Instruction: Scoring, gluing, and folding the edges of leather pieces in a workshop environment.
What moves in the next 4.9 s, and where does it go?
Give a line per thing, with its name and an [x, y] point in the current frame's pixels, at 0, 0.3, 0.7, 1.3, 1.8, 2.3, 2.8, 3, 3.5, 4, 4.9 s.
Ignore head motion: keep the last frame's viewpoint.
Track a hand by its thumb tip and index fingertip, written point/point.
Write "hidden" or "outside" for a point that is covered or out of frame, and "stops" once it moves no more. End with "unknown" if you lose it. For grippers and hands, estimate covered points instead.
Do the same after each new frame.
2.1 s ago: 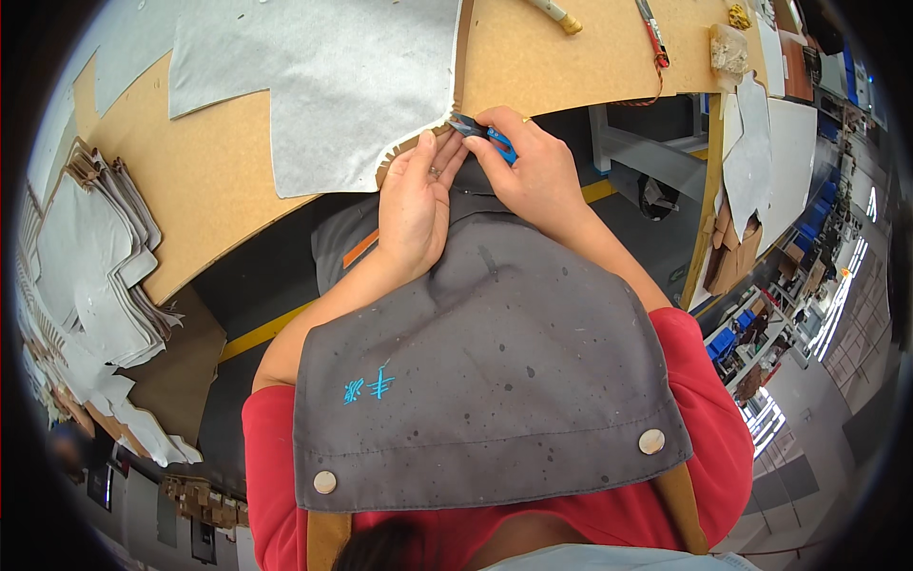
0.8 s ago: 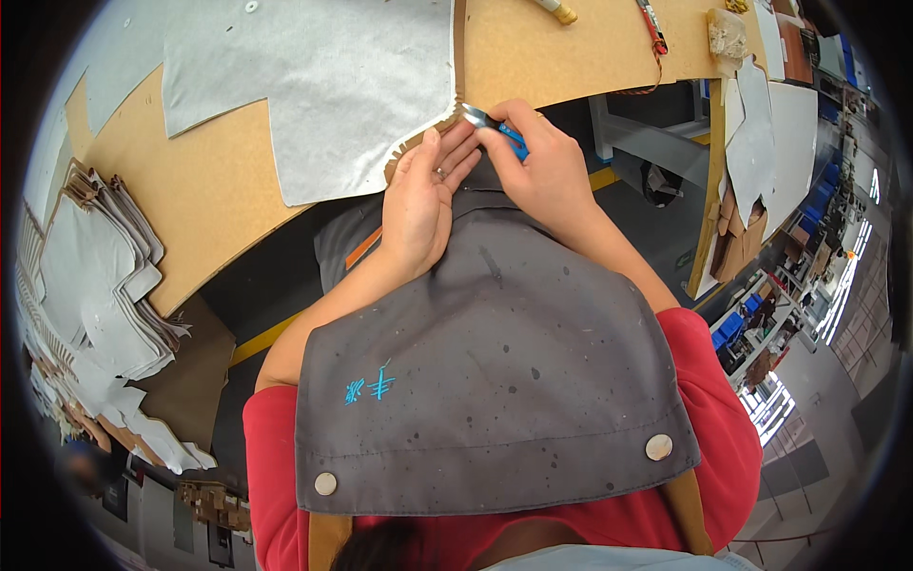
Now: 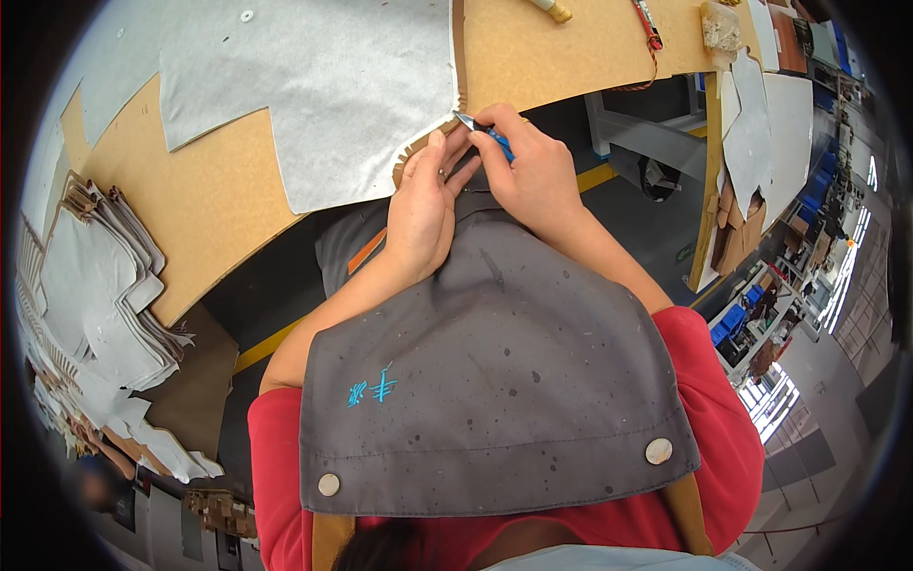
grey-backed brown leather panel: [335, 86] [335, 86] [327, 86] [321, 89] [318, 89] [309, 87] [245, 125] [254, 118] [242, 107] [255, 97] [259, 94]
blue thread snips: [486, 131] [479, 140] [505, 112] [483, 114] [484, 109] [500, 53] outside outside [491, 0] [472, 36] [475, 35]
left hand: [433, 129]/[466, 123] [433, 131]/[466, 128] [420, 122]/[459, 118] [413, 133]/[444, 130] [415, 136]/[440, 132] [390, 146]/[417, 149] [264, 238]/[281, 212] [325, 166]/[336, 168] [387, 48]/[415, 37] [393, 55]/[423, 39] [398, 56]/[430, 43]
right hand: [474, 140]/[481, 123] [467, 149]/[475, 128] [494, 116]/[501, 99] [475, 126]/[475, 104] [477, 118]/[478, 99] [477, 62]/[480, 41] outside outside outside/[460, 8] [462, 45]/[461, 24] [461, 43]/[462, 31]

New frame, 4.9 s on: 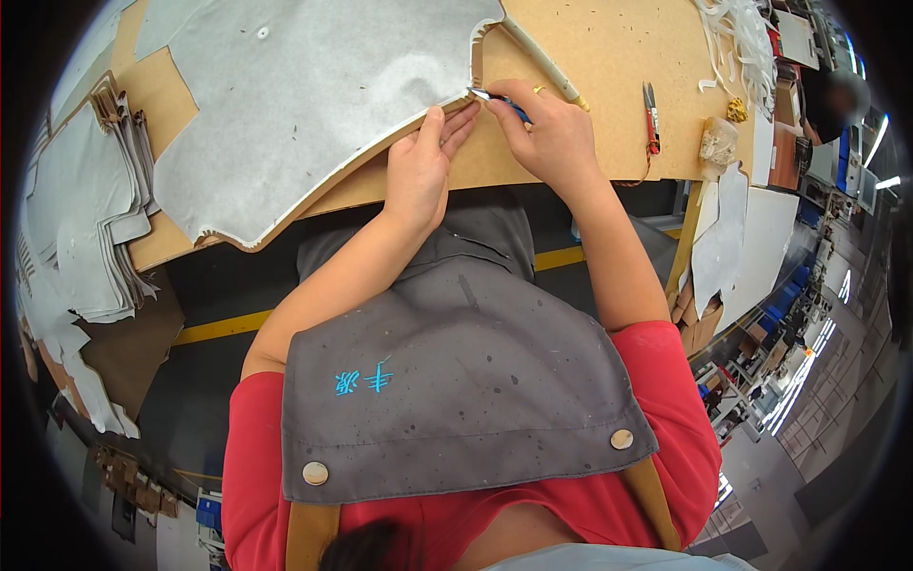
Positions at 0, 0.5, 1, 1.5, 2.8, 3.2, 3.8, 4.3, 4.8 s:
blue thread snips: [504, 104] [502, 108] [517, 106] [494, 114] [484, 122] [491, 129] [485, 127] stops
left hand: [435, 103]/[464, 99] [433, 106]/[464, 100] [437, 107]/[464, 101] [439, 109]/[467, 107] [438, 111]/[466, 109] [408, 134]/[424, 123] [423, 126]/[444, 121] stops
right hand: [490, 108]/[494, 98] [490, 111]/[495, 97] [502, 109]/[508, 97] [488, 118]/[496, 110] [475, 126]/[483, 113] [478, 135]/[484, 117] [476, 134]/[478, 117] [472, 136]/[474, 120] [477, 134]/[479, 115]

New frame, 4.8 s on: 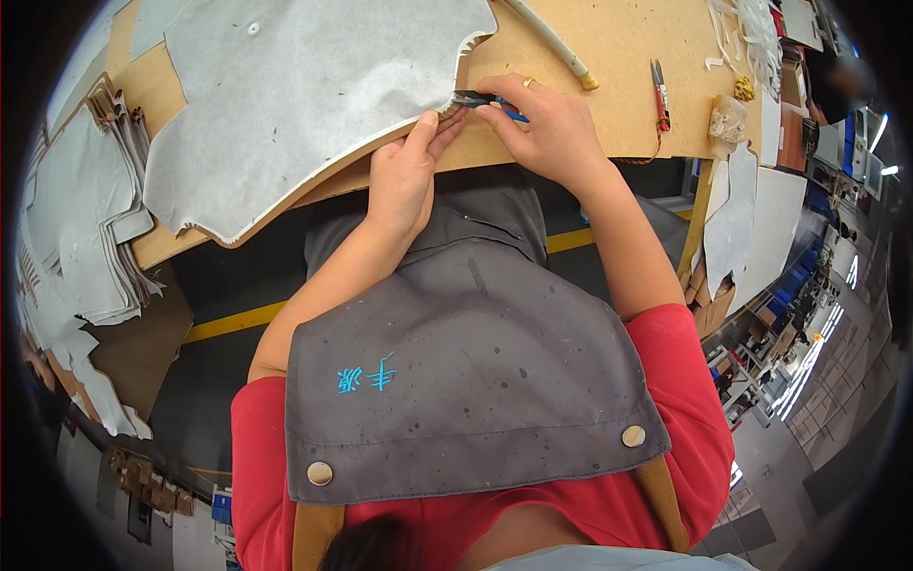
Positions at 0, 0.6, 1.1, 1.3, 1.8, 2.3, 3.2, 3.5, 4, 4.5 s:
grey-backed brown leather panel: [300, 86] [299, 85] [300, 88] [299, 86] [299, 87] [301, 88] [314, 48] [298, 61] [410, 78] [419, 150]
blue thread snips: [491, 103] [494, 100] [490, 102] [491, 98] [496, 104] [477, 104] outside outside stops
hammer with wrapped head: [544, 30] [544, 30] [544, 30] [544, 30] [544, 30] [544, 30] [544, 30] outside outside [451, 5]
left hand: [431, 110]/[454, 103] [430, 111]/[451, 103] [429, 116]/[449, 103] [429, 115]/[448, 101] [430, 113]/[451, 104] [430, 116]/[454, 106] [231, 43]/[186, 42] [225, 94]/[218, 96] [388, 63]/[384, 48] [376, 95]/[365, 68]
right hand: [484, 111]/[486, 92] [484, 111]/[484, 92] [481, 109]/[480, 89] [481, 106]/[478, 87] [487, 112]/[487, 93] [483, 111]/[480, 93] outside [500, 2]/outside outside [466, 23]/outside

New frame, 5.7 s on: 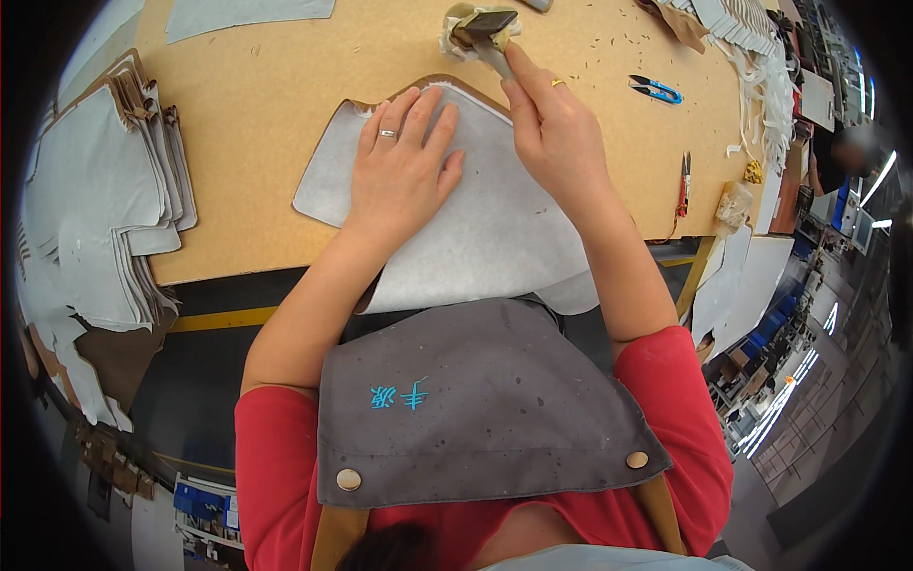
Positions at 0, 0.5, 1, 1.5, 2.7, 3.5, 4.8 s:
hammer with wrapped head: [499, 63] [492, 74] [487, 57] [479, 72] [485, 62] [497, 88] [523, 82]
left hand: [453, 153]/[452, 108] [453, 155]/[452, 111] [452, 156]/[451, 112] [453, 158]/[451, 112] [450, 157]/[449, 111] [442, 145]/[446, 108] [395, 122]/[421, 104]
right hand: [506, 95]/[504, 52] [502, 103]/[496, 61] [499, 93]/[492, 52] [496, 102]/[484, 60] [499, 100]/[490, 53] [502, 123]/[502, 76] [501, 106]/[500, 62]

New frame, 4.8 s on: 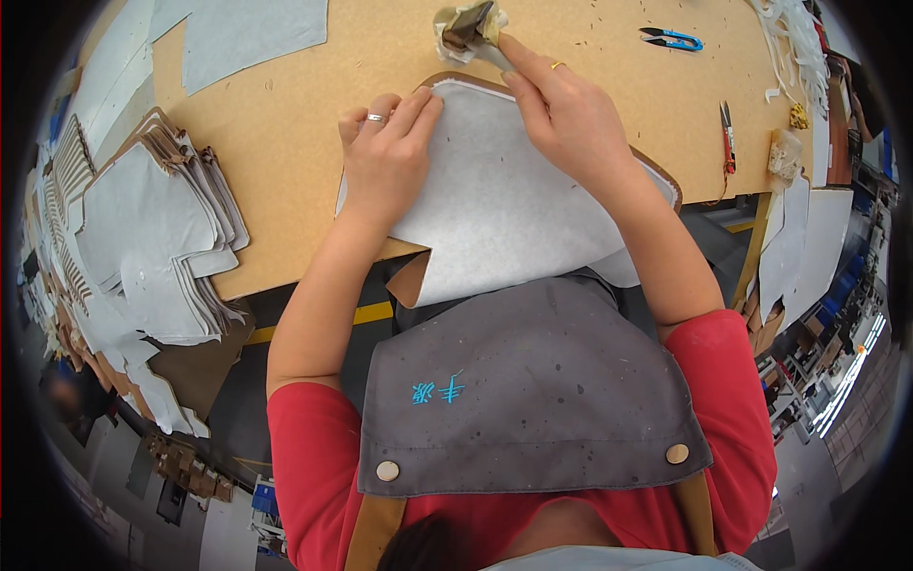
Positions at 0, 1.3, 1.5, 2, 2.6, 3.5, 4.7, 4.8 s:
grey-backed brown leather panel: [492, 200] [483, 166] [467, 166] [462, 164] stops
hammer with wrapped head: [495, 56] [648, 91] [633, 79] [624, 71] [631, 72] [586, 71] [614, 96] [613, 81]
left hand: [415, 120]/[434, 98] [456, 111]/[469, 78] [561, 116]/[569, 81] [562, 122]/[570, 84] [562, 123]/[572, 86] [561, 125]/[569, 88] [560, 121]/[564, 89] [557, 119]/[561, 88]
right hand: [509, 83]/[497, 40] [654, 111]/[658, 79] [635, 99]/[640, 66] [625, 96]/[629, 64] [630, 105]/[631, 70] [605, 94]/[603, 56] [625, 112]/[632, 71] [620, 104]/[624, 61]

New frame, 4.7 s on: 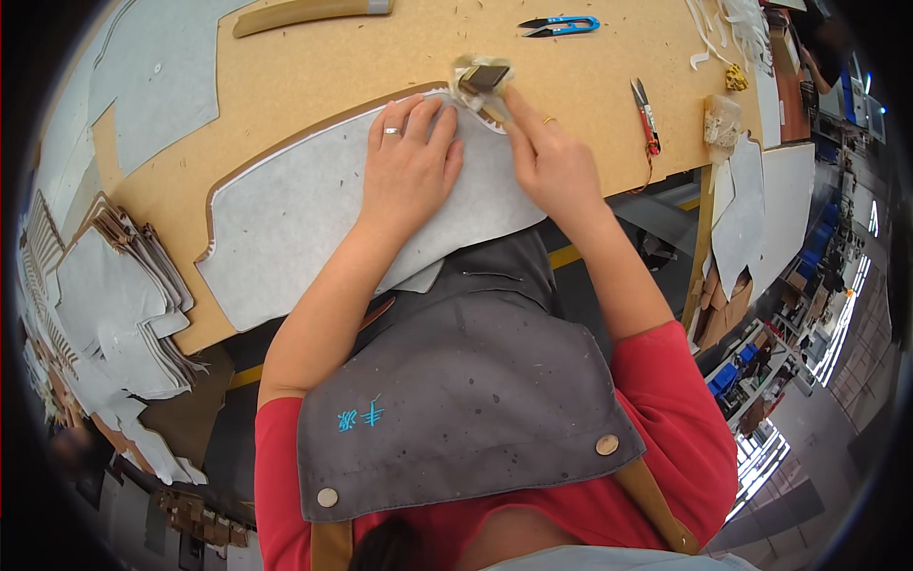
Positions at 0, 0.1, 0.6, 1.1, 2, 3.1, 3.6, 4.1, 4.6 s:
grey-backed brown leather panel: [359, 207] [356, 209] [355, 213] [365, 197] [117, 291] [101, 316] [108, 277] [107, 275] [119, 274]
hammer with wrapped head: [499, 108] [498, 93] [470, 90] [537, 51] [536, 60] stops
grey-backed brown leather panel: [157, 64] [157, 64] [157, 64] [157, 64] [157, 64] [157, 64] [139, 60] [148, 9] [228, 150]
left hand: [453, 146]/[450, 114] [450, 145]/[447, 113] [446, 141]/[443, 114] [264, 185]/[231, 176] [100, 310]/[74, 314] [95, 374]/[91, 377] [151, 315]/[137, 321] [146, 327]/[139, 324] [115, 309]/[112, 304]
right hand: [514, 123]/[513, 78] [508, 116]/[505, 70] [486, 102]/[478, 64] [521, 71]/[533, 29] [126, 204]/[130, 179] [154, 253]/[155, 241] [190, 137]/[191, 124] [140, 32]/[146, 20] [336, 203]/[324, 200]

